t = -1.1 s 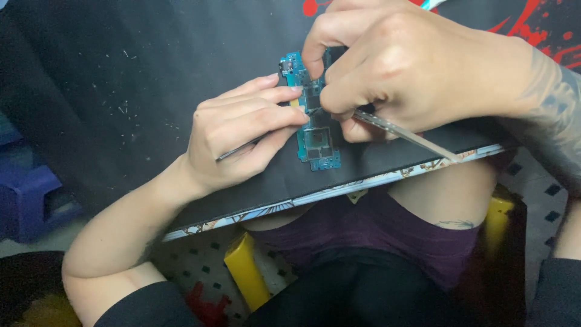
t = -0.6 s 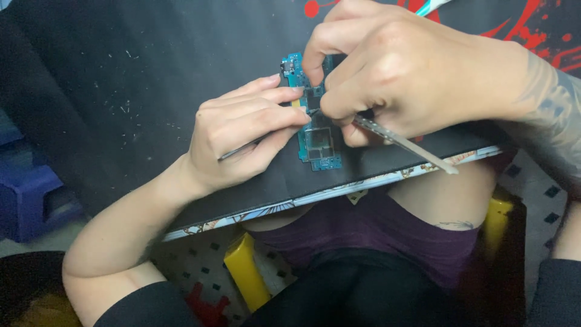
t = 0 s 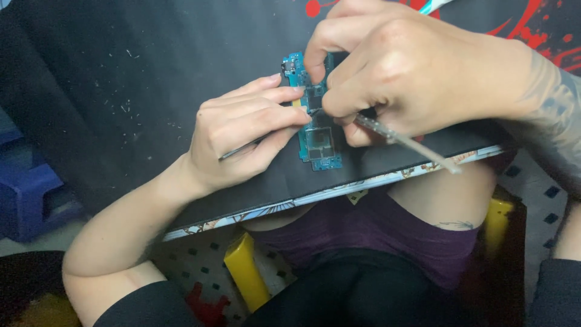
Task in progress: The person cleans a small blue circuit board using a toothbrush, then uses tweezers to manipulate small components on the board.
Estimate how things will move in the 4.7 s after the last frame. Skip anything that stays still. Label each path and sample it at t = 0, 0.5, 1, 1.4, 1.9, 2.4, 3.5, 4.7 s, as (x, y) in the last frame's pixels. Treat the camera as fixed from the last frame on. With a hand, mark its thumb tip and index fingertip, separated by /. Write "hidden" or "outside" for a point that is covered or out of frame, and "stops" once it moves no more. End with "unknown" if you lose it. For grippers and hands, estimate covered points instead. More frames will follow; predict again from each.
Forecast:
silver metal scalpel-like tool: (393, 135) (394, 131) (396, 128) (392, 139) (392, 133) (396, 127) (390, 139) (437, 50)
left hand: (301, 120)/(303, 119) (301, 120)/(303, 119) (302, 119)/(304, 119) (302, 119)/(304, 119) (301, 120)/(303, 119) (300, 120)/(302, 119) (301, 119)/(304, 120) (294, 107)/(295, 109)
right hand: (332, 117)/(370, 116) (342, 118)/(375, 114) (340, 121)/(369, 117) (334, 123)/(367, 121) (335, 126)/(369, 119) (338, 119)/(369, 115) (334, 124)/(369, 117) (340, 84)/(349, 79)

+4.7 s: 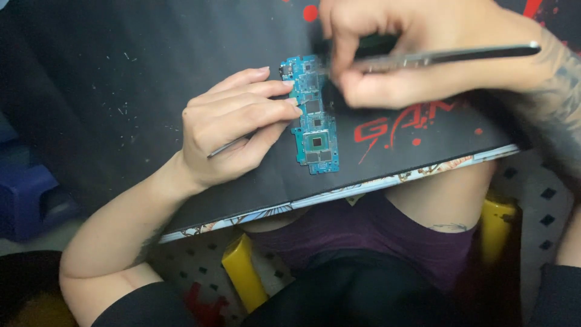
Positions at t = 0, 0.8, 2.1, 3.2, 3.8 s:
silver metal scalpel-like tool: (436, 57) (389, 127) (393, 124) (339, 45) (356, 46)
dark tweezers: (245, 138) (244, 140) (246, 136) (226, 129) (190, 89)
left hand: (292, 111)/(294, 113) (287, 115)/(291, 120) (290, 111)/(292, 114) (272, 109)/(269, 109) (255, 68)/(252, 78)
right hand: (339, 89)/(348, 84) (315, 97)/(366, 114) (322, 101)/(373, 107) (291, 38)/(281, 37) (309, 9)/(293, 0)

